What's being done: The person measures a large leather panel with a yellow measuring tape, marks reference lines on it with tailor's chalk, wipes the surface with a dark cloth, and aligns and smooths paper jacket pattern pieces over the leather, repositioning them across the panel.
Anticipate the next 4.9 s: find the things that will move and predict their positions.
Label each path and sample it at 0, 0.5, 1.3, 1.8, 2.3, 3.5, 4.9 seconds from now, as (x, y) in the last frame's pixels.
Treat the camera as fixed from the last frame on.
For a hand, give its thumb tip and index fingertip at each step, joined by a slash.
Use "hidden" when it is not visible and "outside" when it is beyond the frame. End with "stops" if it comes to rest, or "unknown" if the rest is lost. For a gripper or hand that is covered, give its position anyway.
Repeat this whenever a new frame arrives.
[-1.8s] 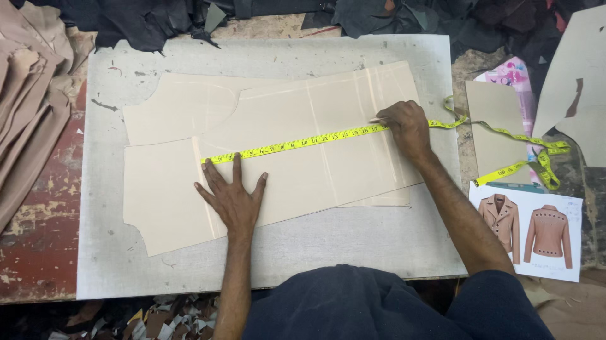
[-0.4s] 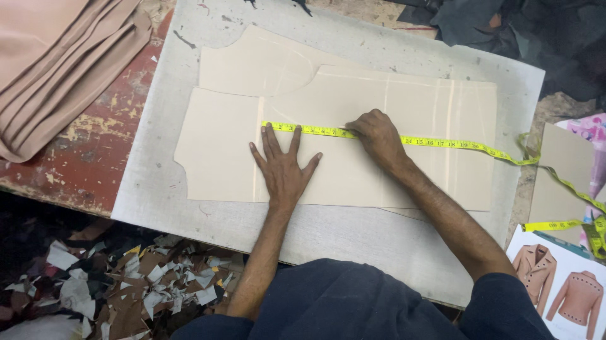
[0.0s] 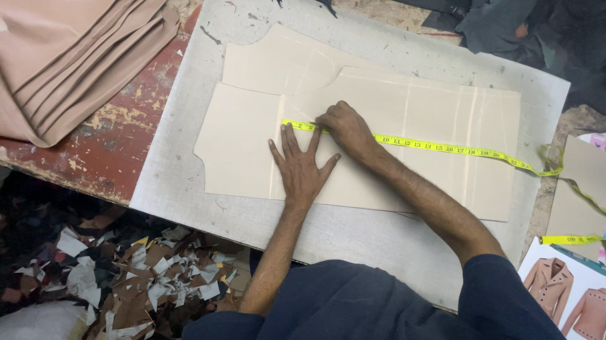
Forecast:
yellow measuring tape: (502, 157) (506, 159) (516, 162) (539, 174) (530, 168) (533, 167) (544, 166)
pale pink tailor's chalk: (315, 124) (283, 118) (408, 138) (475, 146) (491, 183) (496, 178) hidden
beige pattern piece with bold chalk lines: (360, 146) (360, 146) (360, 146) (360, 146) (360, 146) (360, 146) (329, 124)
left hand: (339, 157)/(316, 129) (337, 158)/(311, 135) (336, 157)/(315, 129) (336, 158)/(314, 130) (329, 142)/(329, 117) outside (291, 167)/(270, 152)
right hand: (325, 127)/(319, 120) (294, 122)/(289, 118) (419, 145)/(413, 135) (485, 155)/(480, 143) (492, 187)/(495, 180) (499, 183)/(504, 175) (479, 202)/(499, 186)

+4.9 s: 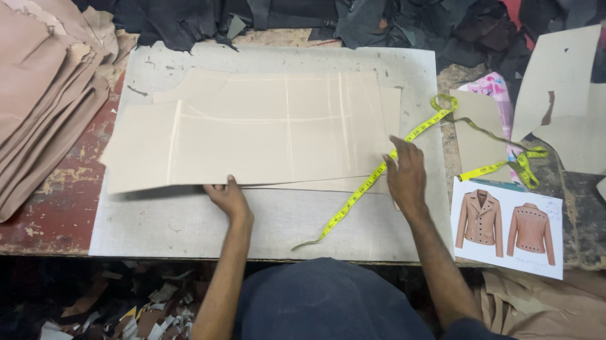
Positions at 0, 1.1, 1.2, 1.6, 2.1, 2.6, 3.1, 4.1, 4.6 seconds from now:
small dark wiping cloth: hidden (315, 191) (310, 181) (292, 156) (274, 150) (303, 121) (258, 135) (305, 130) (322, 153)
left hand: (231, 178)/(209, 171) (291, 214)/(292, 212) (286, 200)/(288, 203) (259, 180)/(259, 167) (264, 180)/(261, 156) (264, 180)/(262, 159) (266, 184)/(262, 159) (262, 185)/(261, 166) (308, 171)/(300, 143)
right hand: (386, 157)/(393, 139) (346, 171)/(334, 165) (338, 163)/(327, 153) (287, 175)/(298, 156) (285, 151)/(277, 136) (295, 132)/(295, 117) (273, 147)/(269, 133) (310, 140)/(308, 122) (330, 170)/(326, 151)

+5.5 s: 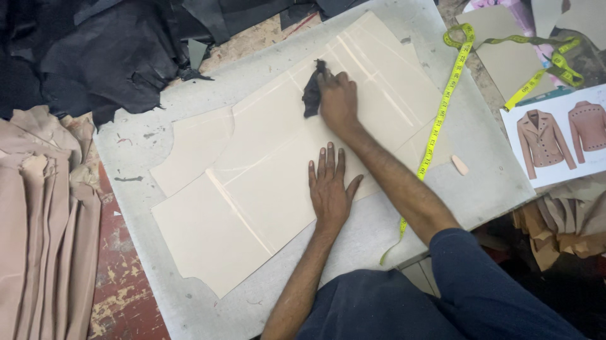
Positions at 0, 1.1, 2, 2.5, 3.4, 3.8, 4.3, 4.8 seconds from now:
small dark wiping cloth: (314, 91) (308, 102) (319, 94) (320, 65) (248, 145) (252, 166) (249, 161) (241, 162)
left hand: (362, 178)/(339, 151) (363, 179)/(341, 155) (363, 181)/(342, 155) (363, 182)/(343, 155) (339, 180)/(334, 164) (291, 196)/(266, 182) stops
right hand: (323, 98)/(317, 78) (320, 117)/(313, 101) (333, 100)/(325, 77) (328, 69)/(323, 56) (257, 136)/(237, 128) (245, 163)/(232, 156) (246, 159)/(237, 162) (241, 160)/(232, 159)

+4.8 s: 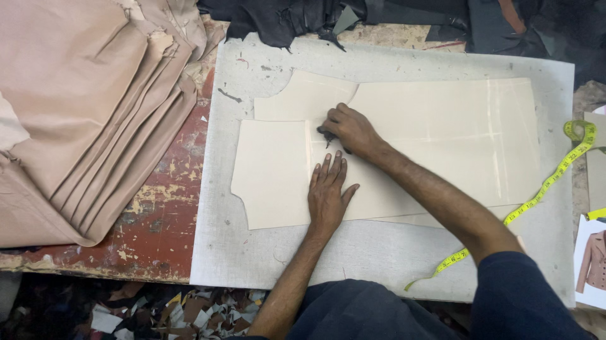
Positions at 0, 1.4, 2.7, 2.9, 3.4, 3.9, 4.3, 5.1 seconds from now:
pale pink tailor's chalk: (521, 242) (521, 242) (541, 243) (531, 252) (509, 256) (475, 198) (439, 191) (399, 165)
beige pattern piece with bold chalk lines: (388, 154) (388, 154) (385, 135) (374, 143) (362, 157) (352, 154) stops
beige pattern piece with faint chalk marks: (305, 96) (305, 96) (331, 186) (292, 165) (482, 137) (491, 131) stops
small dark wiping cloth: (330, 134) (418, 188) hidden hidden hidden hidden hidden hidden
left hand: (358, 187)/(343, 161) (360, 190)/(346, 165) (440, 187)/(417, 141) (409, 199)/(399, 149) (361, 234)/(370, 207) (467, 238)/(446, 210) (469, 240)/(447, 210) (469, 243)/(448, 210)
right hand: (331, 132)/(325, 128) (424, 181)/(422, 173) (544, 247)/(542, 240) (536, 256)/(535, 250) (524, 256)/(513, 253) (483, 205)/(475, 194) (446, 197)/(445, 186) (407, 171)/(407, 165)

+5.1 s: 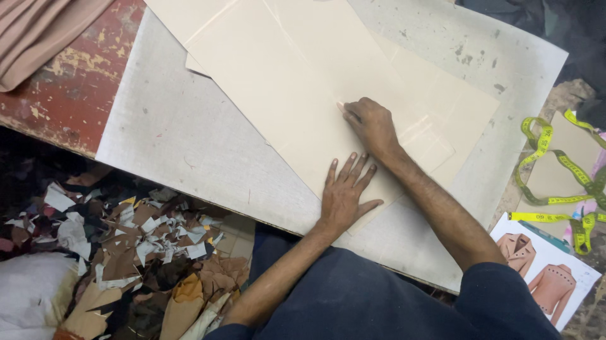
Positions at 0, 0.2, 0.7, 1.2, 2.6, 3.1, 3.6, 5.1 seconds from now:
pale pink tailor's chalk: (341, 107) (323, 83) (287, 37) outside (467, 211) stops
beige pattern piece with bold chalk lines: (303, 90) (303, 90) (303, 90) (303, 90) (314, 92) (359, 101) stops
left hand: (383, 204)/(374, 166) (374, 213)/(373, 167) (373, 216)/(372, 167) (375, 216)/(374, 172) (304, 156)/(270, 144) unknown
right hand: (344, 114)/(348, 109) (328, 92)/(330, 85) (293, 48)/(295, 40) (261, 2)/outside (451, 220)/(475, 208) (413, 231)/(441, 219) (426, 239)/(481, 237) (423, 226)/(451, 217)

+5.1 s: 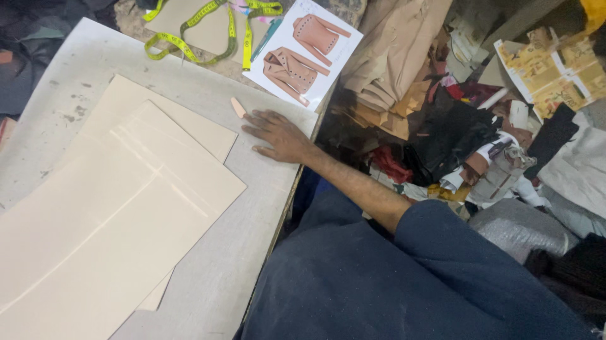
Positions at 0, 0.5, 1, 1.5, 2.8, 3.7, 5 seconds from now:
pale pink tailor's chalk: (238, 108) (238, 108) (238, 108) (238, 108) (232, 146) (193, 170) (85, 97)
beige pattern piece with bold chalk lines: (85, 241) (85, 241) (85, 241) (85, 241) (89, 246) (97, 248) (97, 248)
beige pattern piece with faint chalk marks: (118, 99) (118, 99) (118, 99) (118, 99) (153, 289) stops
left hand: (142, 302)/(127, 294) outside outside outside (207, 210)/(197, 197) (212, 208)/(206, 188) (205, 214)/(199, 194)
right hand: (256, 149)/(243, 126) (256, 146)/(245, 126) (256, 145)/(246, 126) (257, 144)/(247, 126) (232, 150)/(232, 142) (206, 175)/(198, 165) (99, 103)/(91, 93)

